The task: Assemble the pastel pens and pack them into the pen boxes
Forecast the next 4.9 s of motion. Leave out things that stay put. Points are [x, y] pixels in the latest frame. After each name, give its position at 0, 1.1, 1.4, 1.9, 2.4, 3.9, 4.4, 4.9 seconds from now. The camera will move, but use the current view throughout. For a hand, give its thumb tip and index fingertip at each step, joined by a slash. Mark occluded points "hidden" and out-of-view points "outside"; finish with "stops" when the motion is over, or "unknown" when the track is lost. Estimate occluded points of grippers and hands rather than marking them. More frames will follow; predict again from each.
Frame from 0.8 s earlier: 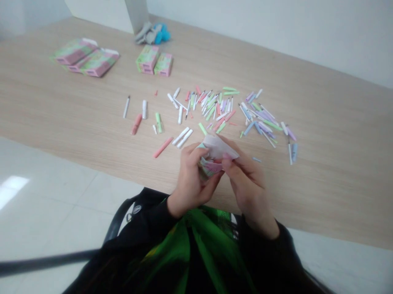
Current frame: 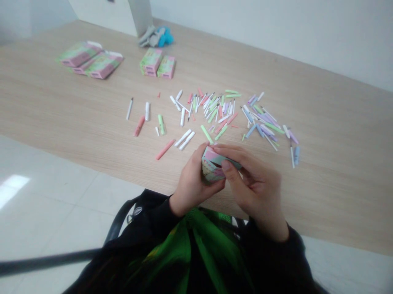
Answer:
pink and green pen box: [215, 164] [215, 172] [217, 172] [214, 170] [216, 177] [176, 69] hidden hidden
left hand: [228, 180]/[210, 143] [222, 183]/[213, 165] [223, 185]/[215, 168] [222, 181]/[218, 166] [214, 164]/[215, 146] [118, 111]/[127, 117] [113, 120]/[125, 128] [116, 124]/[126, 129]
right hand: [224, 165]/[214, 152] [220, 182]/[208, 170] [231, 180]/[224, 166] [229, 179]/[222, 165] [232, 171]/[234, 153] [175, 77]/[175, 64] unknown

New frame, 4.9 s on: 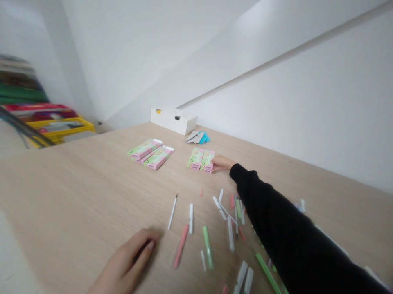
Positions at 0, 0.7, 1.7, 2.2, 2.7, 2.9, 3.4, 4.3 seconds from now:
left hand: [158, 242]/[162, 244] [157, 242]/[161, 246] [168, 240]/[165, 250] [227, 274]/[219, 261] [214, 290]/[206, 289] [221, 279]/[209, 283] [227, 279]/[210, 272] outside/[241, 270]

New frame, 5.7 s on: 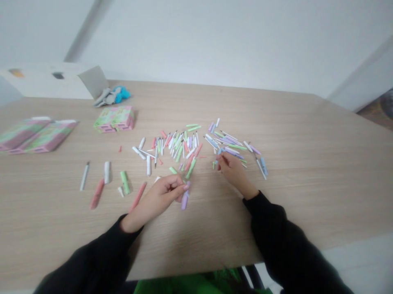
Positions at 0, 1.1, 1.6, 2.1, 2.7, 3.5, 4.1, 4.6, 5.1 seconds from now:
small blue pen clip: [187, 192] [180, 193] [172, 185] [164, 177] [160, 166] [173, 171] [175, 173] [178, 176] [180, 179]
left hand: [191, 185]/[179, 196] [184, 180]/[172, 196] [174, 172]/[164, 189] [164, 165]/[158, 182] [160, 159]/[156, 172] [173, 171]/[170, 173] [175, 171]/[173, 175] [179, 174]/[176, 178] [181, 177]/[177, 179]
right hand: [217, 156]/[219, 165] [245, 153]/[239, 154] [237, 152]/[231, 152] [203, 130]/[206, 126] [206, 116]/[202, 110] [192, 172]/[194, 170] [192, 177]/[185, 173] [191, 178]/[190, 174] [189, 181]/[187, 179]

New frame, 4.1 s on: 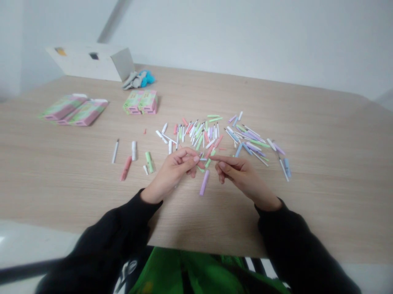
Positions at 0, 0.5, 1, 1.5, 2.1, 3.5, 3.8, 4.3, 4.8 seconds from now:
small blue pen clip: [203, 159] [206, 163] [208, 166] [210, 170] hidden hidden hidden [246, 162] [246, 161]
pastel blue pen barrel: [239, 149] [239, 149] [239, 149] [239, 149] [239, 149] [242, 148] [237, 140] [213, 164] [213, 167]
small green pen clip: [233, 158] [233, 158] [233, 158] [233, 158] [233, 158] [233, 158] [225, 158] [225, 164] [224, 169]
left hand: [202, 157]/[198, 161] [206, 161]/[200, 164] [207, 164]/[202, 166] [213, 173]/[206, 169] [215, 181]/[207, 182] [241, 151]/[237, 152] [240, 139]/[241, 146] [214, 170]/[221, 160] [218, 170]/[220, 164]
right hand: [218, 165]/[209, 161] [217, 166]/[215, 163] [215, 169]/[211, 167] [210, 172]/[207, 172] [207, 183]/[193, 179] [277, 141]/[271, 143] [268, 144]/[265, 148] [235, 160]/[235, 161] [235, 160]/[235, 162]

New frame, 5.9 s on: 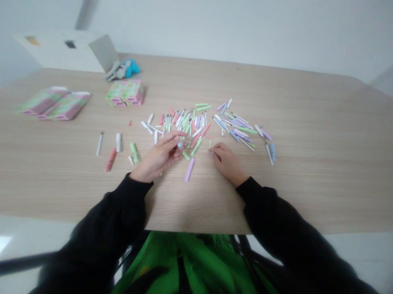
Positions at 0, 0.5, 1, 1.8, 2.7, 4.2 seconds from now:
pastel blue pen barrel: [181, 145] [178, 142] [184, 147] [182, 143] [185, 153] [186, 156]
white pen refill: [247, 145] [247, 145] [246, 142] [219, 141] [206, 166] [206, 186]
left hand: [182, 137]/[185, 134] [186, 142]/[183, 142] [192, 147]/[183, 155] [183, 143]/[185, 145] [185, 150]/[185, 149] [187, 152]/[185, 153]
right hand: [214, 153]/[207, 153] [216, 153]/[211, 148] [250, 143]/[249, 143] [216, 154]/[215, 134] [200, 173]/[202, 174] [196, 173]/[186, 174]

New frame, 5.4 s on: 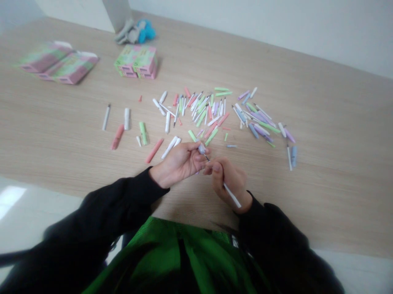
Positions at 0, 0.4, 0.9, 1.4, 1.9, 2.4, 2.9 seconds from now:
white pen refill: [224, 184] [222, 181] [216, 181] [212, 179] [212, 178] [212, 177] [220, 183]
right hand: [213, 165]/[207, 171] [211, 161]/[205, 167] [204, 160]/[201, 165] [201, 158]/[201, 166] [201, 157]/[199, 163] [201, 156]/[199, 163] [209, 162]/[205, 169]

